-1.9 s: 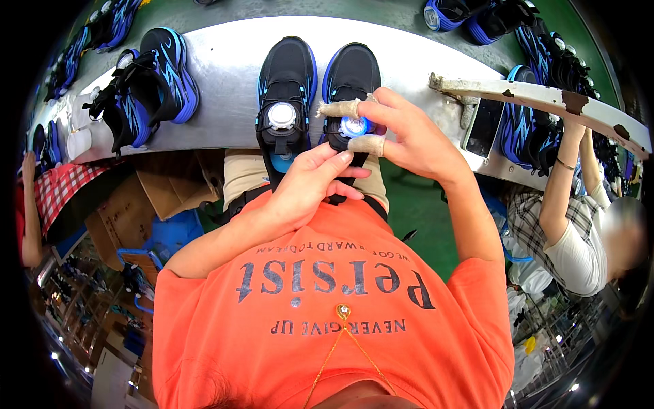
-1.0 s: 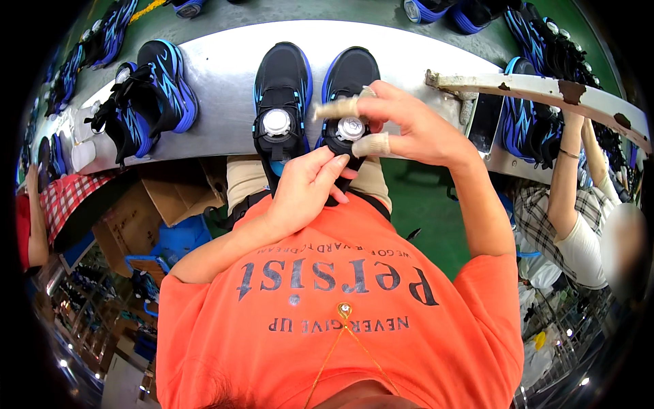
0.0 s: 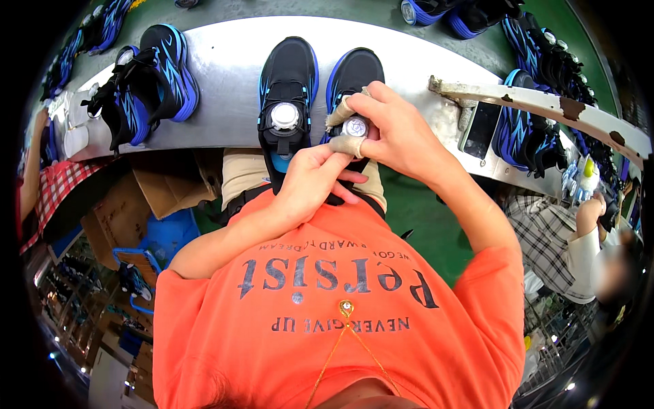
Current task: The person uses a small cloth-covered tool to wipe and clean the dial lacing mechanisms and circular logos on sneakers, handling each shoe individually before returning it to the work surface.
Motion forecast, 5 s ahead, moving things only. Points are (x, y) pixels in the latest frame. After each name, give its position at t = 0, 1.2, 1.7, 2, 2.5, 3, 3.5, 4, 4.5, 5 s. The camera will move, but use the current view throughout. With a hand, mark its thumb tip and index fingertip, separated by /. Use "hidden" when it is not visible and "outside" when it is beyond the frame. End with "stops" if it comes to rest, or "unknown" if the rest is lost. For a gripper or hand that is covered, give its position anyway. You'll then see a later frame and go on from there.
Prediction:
black and blue dial sneaker: (287, 102) (287, 102) (287, 102) (287, 110) (296, 121) (295, 121) (296, 106) (252, 50) (249, 67) (240, 33)
black and blue dial sneaker: (354, 106) (353, 108) (352, 109) (349, 126) (349, 126) (349, 126) (349, 126) (311, 61) (296, 82) (296, 41)
left hand: (348, 148)/(361, 154) (348, 150)/(362, 152) (350, 161)/(360, 165) (305, 126)/(302, 95) (298, 142)/(309, 100) (291, 137)/(306, 104) (291, 182)/(299, 146) (290, 114)/(284, 113) (284, 120)/(273, 119) (272, 71)/(261, 85)
right hand: (349, 142)/(341, 119) (356, 143)/(349, 114) (353, 145)/(348, 117) (312, 72)/(314, 26) (275, 69)/(272, 36) (278, 68)/(278, 41) (291, 49)/(287, 21) (360, 3)/outside outside unknown

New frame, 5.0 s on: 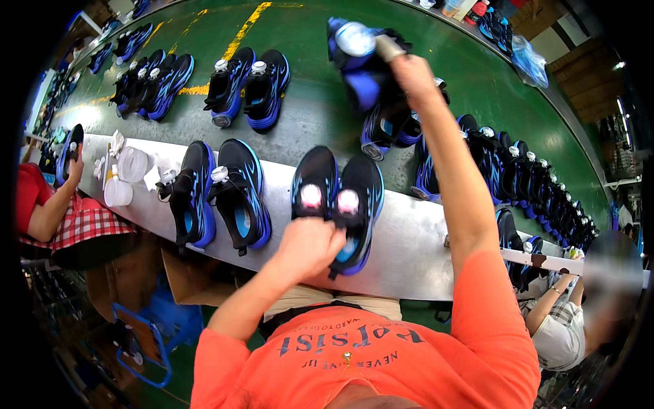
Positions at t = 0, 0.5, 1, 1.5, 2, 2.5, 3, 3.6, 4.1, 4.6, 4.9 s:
black and blue dial sneaker: (314, 189) (268, 94) stops
black and blue dial sneaker: (356, 210) (331, 81) stops
black and blue dial sneaker: (356, 61) (402, 194) (349, 240) (349, 240) (349, 240) (349, 240) (349, 240) (343, 230) (355, 241) (365, 248) (368, 249)
black and blue dial sneaker: (391, 72) (462, 179) (383, 276) (401, 270) (396, 261) (398, 263) (391, 259) (388, 275) stops
left hand: (339, 233)/(326, 239) (334, 183)/(342, 158) (324, 272)/(312, 237) (370, 279)/(373, 269) (367, 253)/(368, 246) (380, 287)/(378, 292) (384, 286)/(383, 290) (325, 235)/(320, 220) (346, 254)/(345, 254) (359, 260)/(363, 266) (363, 260)/(366, 266)
right hand: (373, 50)/(375, 61) (424, 246)/(433, 227) (394, 297)/(406, 264) (402, 273)/(417, 248) (394, 276)/(398, 253) (398, 288)/(395, 271) (393, 281)/(389, 252) (355, 234)/(332, 199) (367, 251)/(350, 229) (363, 251)/(347, 221) (365, 251)/(352, 223)

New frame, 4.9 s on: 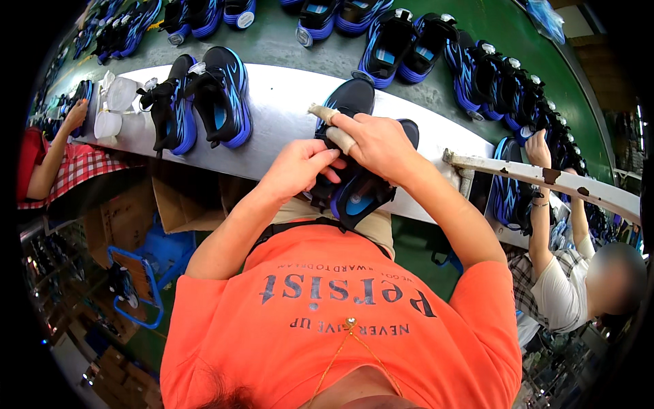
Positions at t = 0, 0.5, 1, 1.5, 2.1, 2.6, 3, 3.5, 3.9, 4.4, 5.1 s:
black and blue dial sneaker: (339, 135) (336, 150) (335, 150) (340, 149) (340, 149) (340, 149) (340, 149) (333, 167) (334, 165) (333, 169) (336, 153)
left hand: (336, 151)/(340, 162) (345, 156)/(341, 139) (342, 166)/(353, 151) (357, 200)/(363, 196) (370, 204)/(380, 206) (370, 202)/(380, 204) (350, 170)/(350, 146) (339, 175)/(349, 150) (350, 180)/(346, 148) (333, 182)/(351, 162) (324, 175)/(343, 180)
right hand: (337, 139)/(322, 108) (385, 196)/(382, 174) (382, 196)/(380, 169) (379, 195)/(377, 167) (380, 199)/(376, 173) (384, 194)/(378, 170) (398, 139)/(392, 129) (312, 113)/(309, 94) (319, 116)/(312, 97) (321, 118)/(316, 100) (345, 176)/(325, 162)

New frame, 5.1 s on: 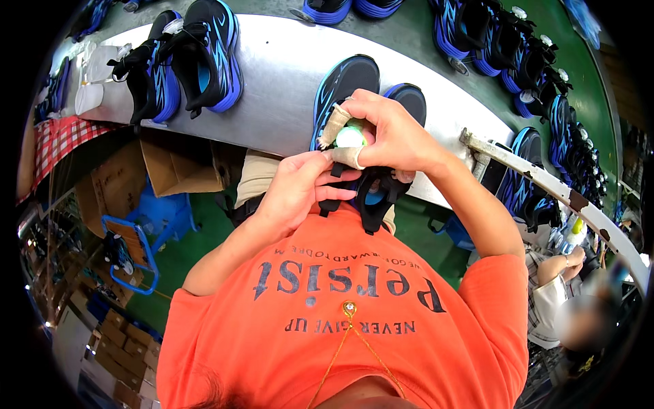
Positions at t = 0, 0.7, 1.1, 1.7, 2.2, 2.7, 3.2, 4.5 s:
black and blue dial sneaker: (342, 123) (340, 130) (342, 132) (351, 107) (315, 79) outside outside outside
black and blue dial sneaker: (390, 169) (390, 169) (390, 169) (393, 150) (351, 129) outside outside outside
black and blue dial sneaker: (327, 9) (327, 9) (327, 9) (327, 9) outside outside outside (307, 96)
black and blue dial sneaker: (377, 7) (377, 7) (377, 7) (377, 7) outside outside outside (414, 132)
left hand: (327, 150)/(348, 154) (327, 153)/(349, 154) (323, 166)/(341, 163) (359, 166)/(385, 124) (316, 146)/(342, 93) outside outside (366, 164)/(388, 134)
right hand: (352, 154)/(329, 135) (351, 157)/(333, 128) (406, 124)/(397, 96) (405, 150)/(408, 123) outside (461, 16)/outside (448, 14)/outside (426, 183)/(408, 154)

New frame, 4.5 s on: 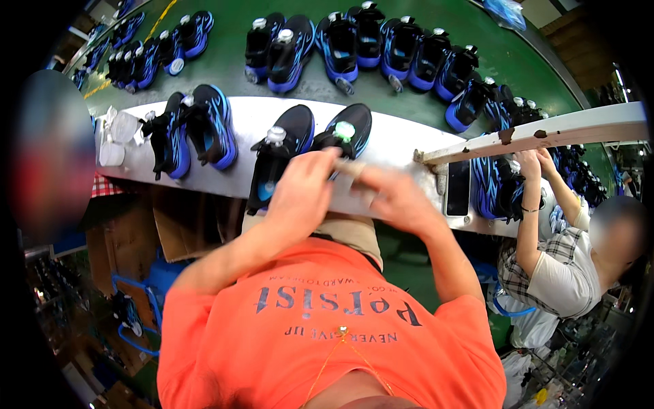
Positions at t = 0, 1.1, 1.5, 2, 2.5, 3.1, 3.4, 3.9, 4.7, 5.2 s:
black and blue dial sneaker: (279, 155) (279, 155) (279, 155) (279, 155) (283, 156) (285, 161) (283, 161) (287, 159) (284, 152) (294, 140)
black and blue dial sneaker: (341, 143) (354, 162) (353, 162) (347, 163) (335, 168) stops
left hand: (322, 184)/(329, 154) (337, 179)/(338, 190) (336, 188)/(339, 198) (330, 191)/(337, 193) (265, 154)/(272, 140) (258, 148)/(263, 146) (256, 164)/(258, 174) (272, 172)/(274, 176) (287, 157)/(287, 145) (305, 168)/(313, 157)
right hand: (372, 186)/(349, 166) (355, 176)/(341, 147) (344, 171)/(330, 140) (345, 168)/(333, 145) (307, 152)/(273, 128) (290, 170)/(267, 161) (285, 167)/(268, 154) (278, 164)/(267, 149) (343, 161)/(334, 139) (336, 174)/(339, 156)

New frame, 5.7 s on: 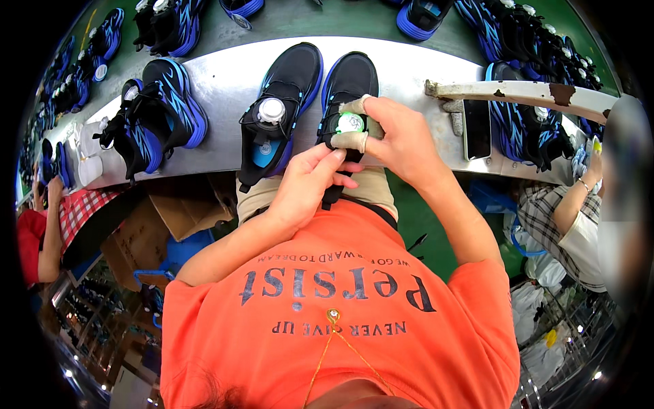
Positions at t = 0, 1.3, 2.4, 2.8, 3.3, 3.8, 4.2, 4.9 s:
black and blue dial sneaker: (278, 112) (278, 112) (291, 136) (291, 142) (289, 141) (287, 142) (271, 127) (272, 130)
black and blue dial sneaker: (347, 118) (347, 122) (352, 139) stops
left hand: (340, 152)/(355, 150) (341, 156)/(358, 155) (300, 146)/(308, 110) (304, 158)/(311, 125) (292, 159)/(312, 127) (298, 159)/(301, 131) (266, 163)/(287, 166) (278, 151)/(301, 148)
right hand: (354, 138)/(345, 111) (353, 146)/(341, 119) (274, 74)/(274, 63) (274, 73)/(274, 64) (273, 74)/(272, 64) (276, 71)/(273, 62) (294, 148)/(278, 124) (289, 152)/(275, 131)

